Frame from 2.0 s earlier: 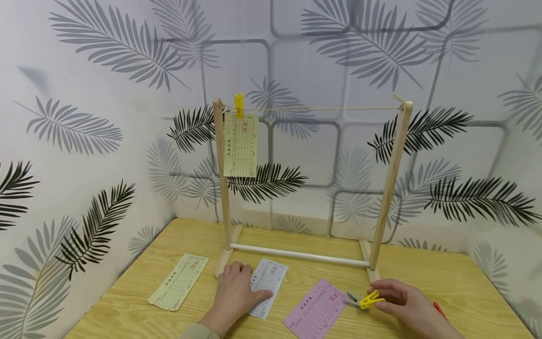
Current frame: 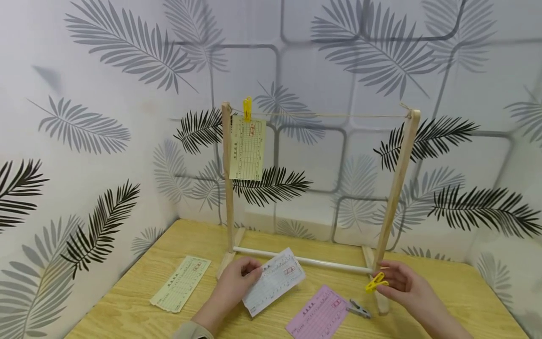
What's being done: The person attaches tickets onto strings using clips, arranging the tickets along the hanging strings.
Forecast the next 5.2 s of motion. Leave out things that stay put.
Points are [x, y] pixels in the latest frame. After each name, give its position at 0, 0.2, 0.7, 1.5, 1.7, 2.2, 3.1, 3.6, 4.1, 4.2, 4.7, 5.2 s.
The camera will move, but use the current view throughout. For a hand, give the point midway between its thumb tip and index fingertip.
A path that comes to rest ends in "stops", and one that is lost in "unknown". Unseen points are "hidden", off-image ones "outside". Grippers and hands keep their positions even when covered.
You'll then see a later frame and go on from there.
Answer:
white paper ticket: [274, 282] [275, 277] [279, 262] [281, 230] [280, 222] [282, 202] [281, 183] [283, 174] [281, 166] stops
yellow clip: [376, 282] [374, 276] [366, 250] [343, 194] [338, 179] [323, 145] [304, 103] [295, 100] [294, 103] stops
left hand: [264, 261] [264, 257] [266, 246] [268, 220] [266, 213] [267, 198] [267, 181] [269, 174] [268, 166] stops
right hand: [370, 264] [368, 257] [360, 239] [339, 188] [333, 174] [322, 143] [300, 101] [296, 96] [299, 101] stops

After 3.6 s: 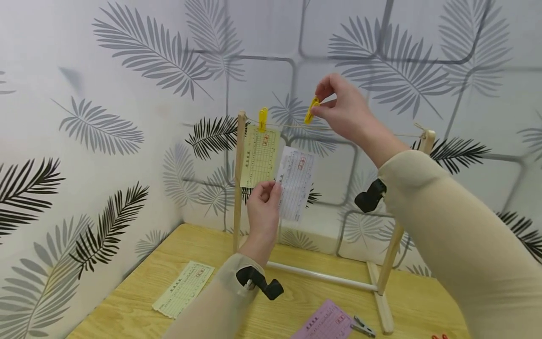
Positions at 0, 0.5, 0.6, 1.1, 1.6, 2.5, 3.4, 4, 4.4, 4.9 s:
white paper ticket: [295, 184] [293, 176] [293, 175] [293, 174] [294, 173] [294, 172] stops
yellow clip: [312, 112] [310, 115] [310, 116] [309, 117] [307, 117] [303, 117] [301, 126] stops
left hand: [280, 183] [279, 176] [279, 175] stops
right hand: [312, 109] [315, 113] [315, 114] [314, 115] [312, 115] [308, 116] [306, 123] stops

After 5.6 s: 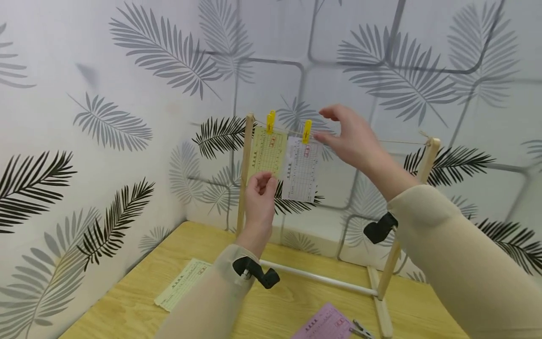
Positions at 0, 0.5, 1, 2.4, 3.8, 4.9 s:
left hand: [275, 176] [268, 185] [272, 202] [303, 258] [314, 295] [311, 297]
right hand: [315, 128] [327, 153] [340, 193] [358, 268] [363, 301] [356, 311]

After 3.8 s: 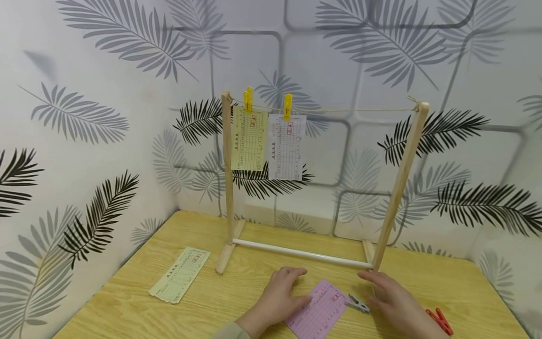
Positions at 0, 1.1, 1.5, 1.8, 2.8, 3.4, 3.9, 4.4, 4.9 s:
pink paper ticket: [317, 311] [312, 308] [312, 307] [310, 305] [312, 295] [307, 290] [307, 289] [306, 288] [306, 284]
left hand: [307, 274] [304, 277] [305, 284] [304, 284] [303, 275] [297, 270] [296, 267] [295, 266] [294, 263]
right hand: [356, 277] [350, 287] [348, 290] [348, 291] [355, 295] [354, 296] [350, 288] [351, 293] [351, 289]

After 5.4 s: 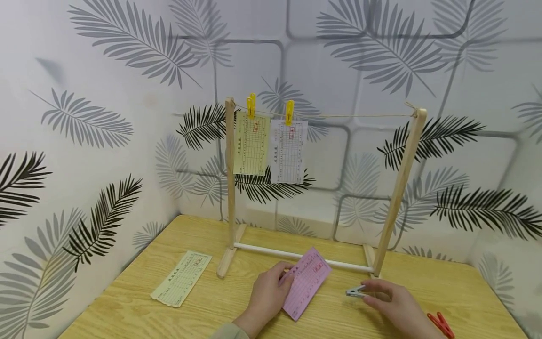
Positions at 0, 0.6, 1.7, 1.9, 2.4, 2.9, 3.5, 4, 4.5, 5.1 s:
pink paper ticket: [306, 282] [304, 280] [304, 274] [304, 270] [306, 255] [309, 235] [317, 210] [321, 197] [321, 184] [323, 173]
grey clip: [356, 292] [359, 283] [366, 265] [367, 256] [368, 229] [372, 188] [362, 142] [355, 119] [342, 109] [336, 105]
left hand: [294, 264] [294, 261] [293, 256] [292, 253] [293, 243] [296, 225] [302, 204] [306, 192] [306, 183] [309, 173]
right hand: [354, 281] [358, 273] [366, 252] [366, 242] [365, 217] [366, 180] [356, 137] [350, 113] [338, 103] [333, 98]

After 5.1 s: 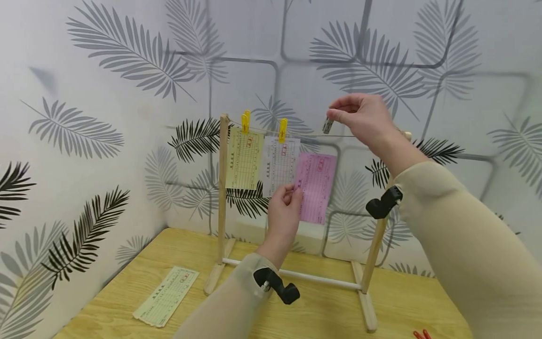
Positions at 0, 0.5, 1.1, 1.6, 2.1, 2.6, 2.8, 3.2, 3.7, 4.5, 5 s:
pink paper ticket: [314, 188] [316, 182] [317, 180] [318, 178] stops
grey clip: [328, 123] [325, 127] [322, 130] [322, 132] stops
left hand: [301, 187] [302, 180] [302, 179] [302, 177] [302, 176] [302, 175] [302, 175] [301, 176] [300, 178] [292, 178] [284, 181]
right hand: [324, 117] [321, 121] [318, 123] [318, 126] [319, 128] [318, 129] [319, 129] [316, 129] [316, 130] [319, 130] [331, 131]

